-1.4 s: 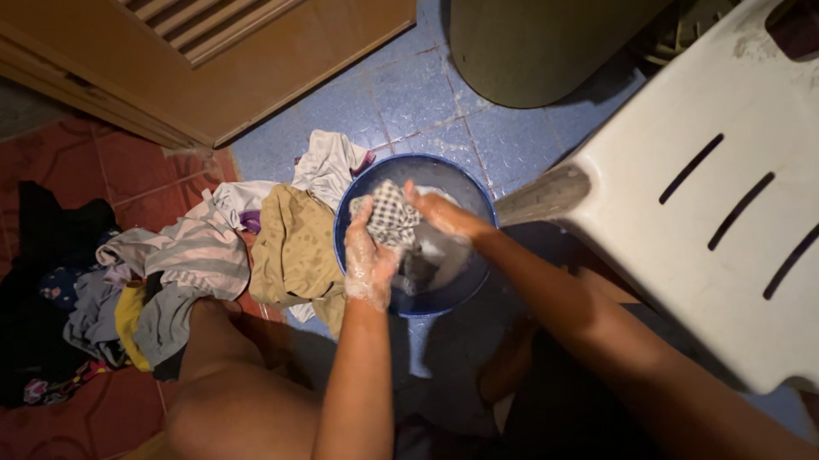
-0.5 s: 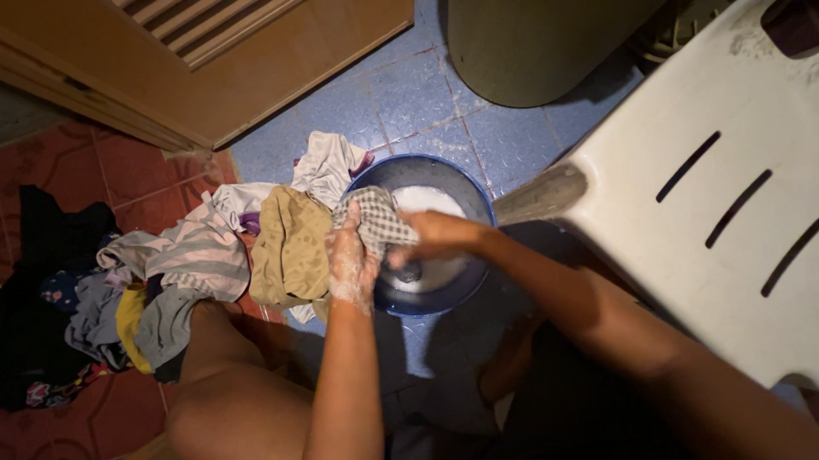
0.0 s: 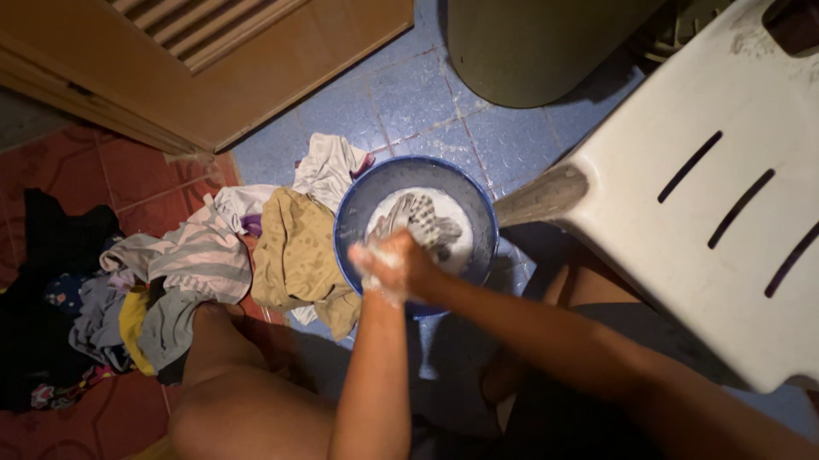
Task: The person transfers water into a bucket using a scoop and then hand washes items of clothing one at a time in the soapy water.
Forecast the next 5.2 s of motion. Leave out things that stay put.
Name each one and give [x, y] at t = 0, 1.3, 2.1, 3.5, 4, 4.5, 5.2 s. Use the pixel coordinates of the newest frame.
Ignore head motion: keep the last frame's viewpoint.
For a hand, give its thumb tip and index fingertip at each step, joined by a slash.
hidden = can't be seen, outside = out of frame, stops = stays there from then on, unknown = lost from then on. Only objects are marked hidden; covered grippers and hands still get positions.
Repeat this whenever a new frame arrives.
black-and-white checkered garment: [407, 230] [382, 218] [396, 246] [392, 239] [404, 231] [378, 213] [405, 235]
left hand: [379, 219]/[401, 213] [300, 196]/[317, 205] [400, 202]/[403, 205] [386, 226]/[383, 215] [390, 228]/[393, 214] [339, 196]/[351, 182] [396, 207]/[396, 200]
right hand: [360, 263]/[380, 275] [426, 237]/[422, 225] [373, 216]/[382, 220] [372, 212]/[377, 210] [388, 216]/[400, 217] [424, 214]/[412, 195] [392, 196]/[395, 197]

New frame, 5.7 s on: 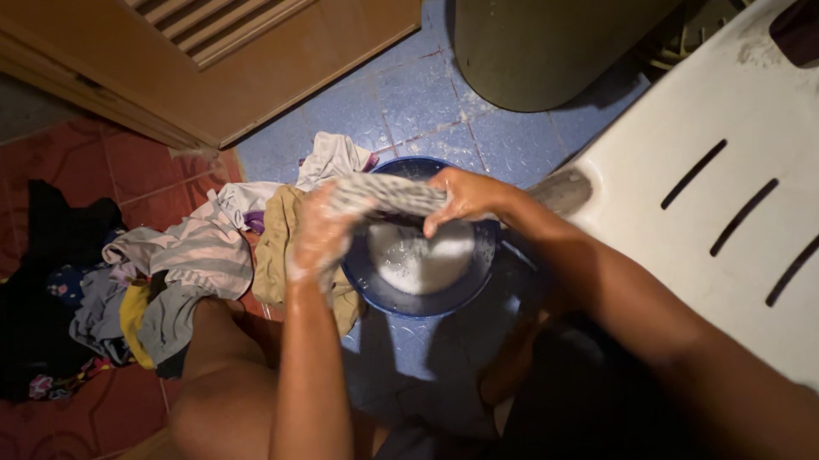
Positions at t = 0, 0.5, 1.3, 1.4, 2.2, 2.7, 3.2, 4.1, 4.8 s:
black-and-white checkered garment: [386, 198] [390, 229] [382, 208] [350, 199] [402, 225] [410, 221] [371, 208] [410, 217] [411, 231]
left hand: [370, 202]/[367, 186] [363, 193]/[377, 187] [358, 190]/[360, 190] [300, 180]/[320, 173] [378, 205]/[389, 198] [413, 231]/[391, 207] [312, 194]/[344, 186] [408, 216]/[407, 208] [373, 199]/[392, 193]
right hand: [424, 232]/[420, 213] [367, 225]/[370, 216] [415, 235]/[409, 213] [417, 251]/[415, 231] [364, 243]/[369, 243] [398, 195]/[400, 189] [403, 220]/[386, 195] [416, 159]/[408, 155] [363, 222]/[366, 225]

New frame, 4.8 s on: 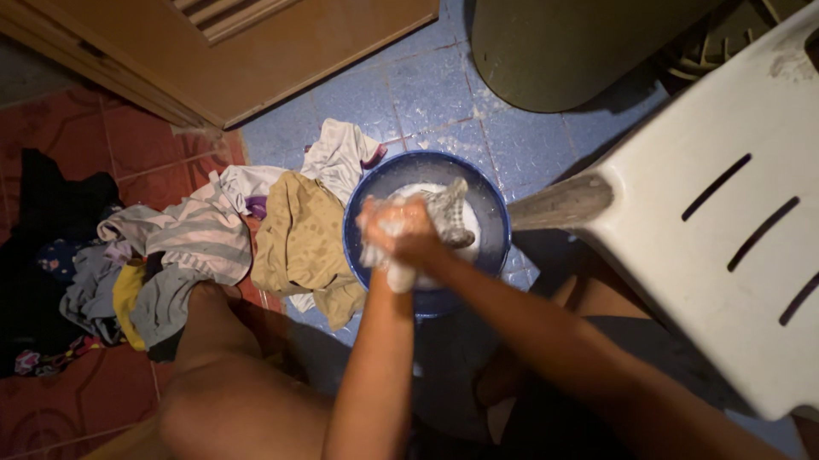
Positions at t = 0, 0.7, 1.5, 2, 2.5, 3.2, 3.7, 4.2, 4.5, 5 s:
black-and-white checkered garment: [422, 227] [404, 195] [406, 219] [411, 225] [411, 231] [393, 215] [458, 177] [401, 202] [410, 211] [414, 222]
left hand: [384, 192]/[403, 186] [382, 171]/[397, 165] [404, 208]/[422, 203] [410, 221]/[414, 217] [404, 243]/[403, 238] [435, 240]/[404, 198] [450, 211]/[444, 193] [383, 184]/[379, 161] [389, 179]/[377, 163] [393, 186]/[392, 182]
right hand: [374, 215]/[377, 219] [418, 197]/[404, 173] [387, 210]/[389, 190] [417, 199]/[427, 188] [411, 248]/[417, 238] [394, 233]/[395, 226] [481, 148]/[481, 153] [441, 192]/[418, 198] [438, 165]/[403, 192] [388, 193]/[393, 186]

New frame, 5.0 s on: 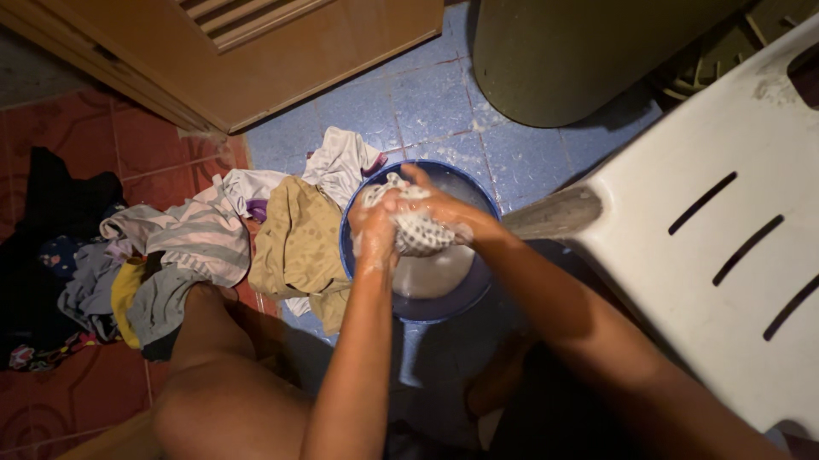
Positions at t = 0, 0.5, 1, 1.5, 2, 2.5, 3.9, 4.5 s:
black-and-white checkered garment: [412, 220] [398, 226] [388, 235] [569, 121] [778, 175] hidden [727, 196] [727, 196]
tan garment: [297, 245] [297, 245] [297, 245] [297, 245] [297, 245] [292, 233] outside [421, 214]
left hand: [394, 188]/[393, 184] [394, 176]/[388, 178] [372, 196]/[373, 205] [441, 175]/[442, 172] [416, 186]/[415, 179] [306, 231]/[283, 224] outside [387, 228]/[365, 177]
right hand: [389, 193]/[394, 188] [386, 236]/[388, 226] [397, 256]/[401, 244] [534, 171]/[560, 131] [660, 123]/[748, 74] [355, 230]/[353, 226] [297, 186]/[292, 145] [433, 223]/[426, 222]

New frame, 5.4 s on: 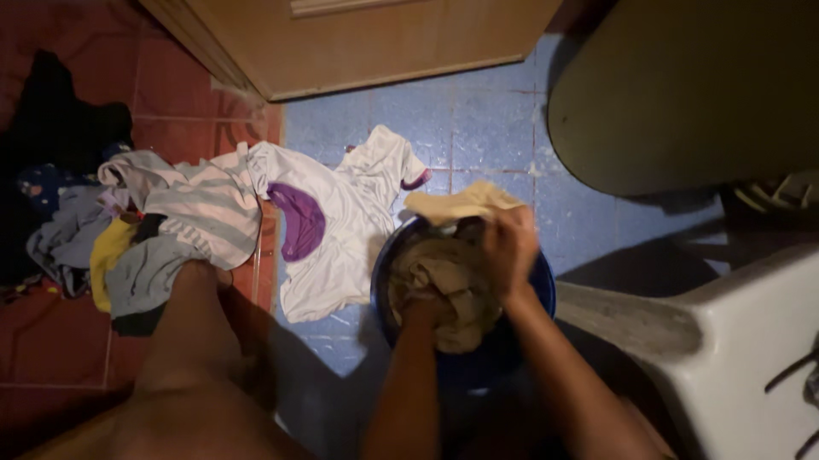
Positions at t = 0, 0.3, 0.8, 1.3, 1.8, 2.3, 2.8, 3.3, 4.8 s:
tan garment: [450, 271] [445, 278] [452, 283] [460, 301] [450, 280] [468, 272] [450, 292] [457, 308] [475, 312]
left hand: [447, 298]/[434, 284] [444, 295]/[428, 283] [442, 293]/[426, 282] [448, 294]/[434, 287] [465, 270]/[451, 263] [471, 296]/[439, 275] [454, 308]/[435, 309] [444, 297]/[431, 300] [457, 290]/[426, 267]
right hand: [487, 217]/[491, 208] [474, 310]/[491, 263] [463, 299]/[462, 263] [461, 306]/[457, 283] [462, 288]/[454, 270] [495, 285]/[493, 262] [464, 297]/[463, 283] [467, 310]/[467, 297] [499, 273]/[491, 247]

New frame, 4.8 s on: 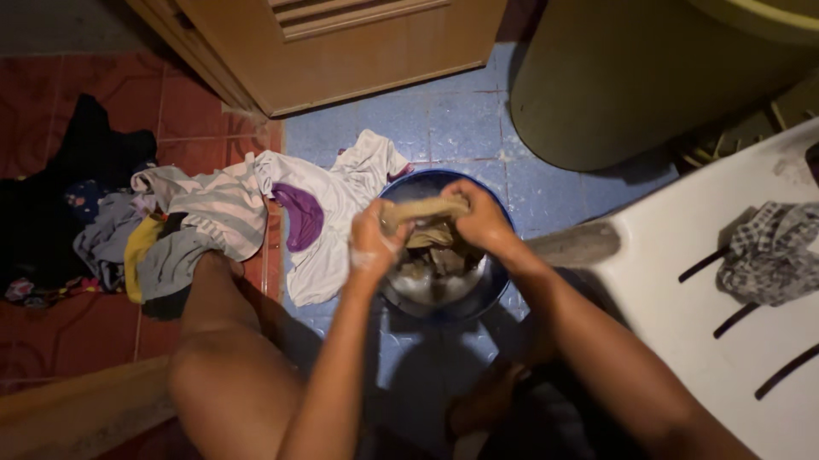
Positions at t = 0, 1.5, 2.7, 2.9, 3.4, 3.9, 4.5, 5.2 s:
tan garment: [429, 233] [422, 202] [410, 224] [413, 226] [419, 252] [423, 268] stops
small white scrap: hidden hidden hidden [440, 264] [448, 242] [434, 243] [431, 244] [430, 250]
left hand: [416, 222]/[392, 207] [406, 228]/[402, 218] [389, 238]/[393, 215] [385, 237]/[385, 215] [422, 263]/[413, 239] [425, 241]/[424, 245] [420, 247]/[421, 238] [429, 257]/[430, 250]
right hand: [452, 213]/[443, 193] [448, 190]/[418, 164] [452, 278]/[443, 281] [450, 267]/[440, 272] [453, 242]/[451, 251] [436, 253]/[438, 238] [452, 241]/[445, 239] [440, 250]/[436, 245]

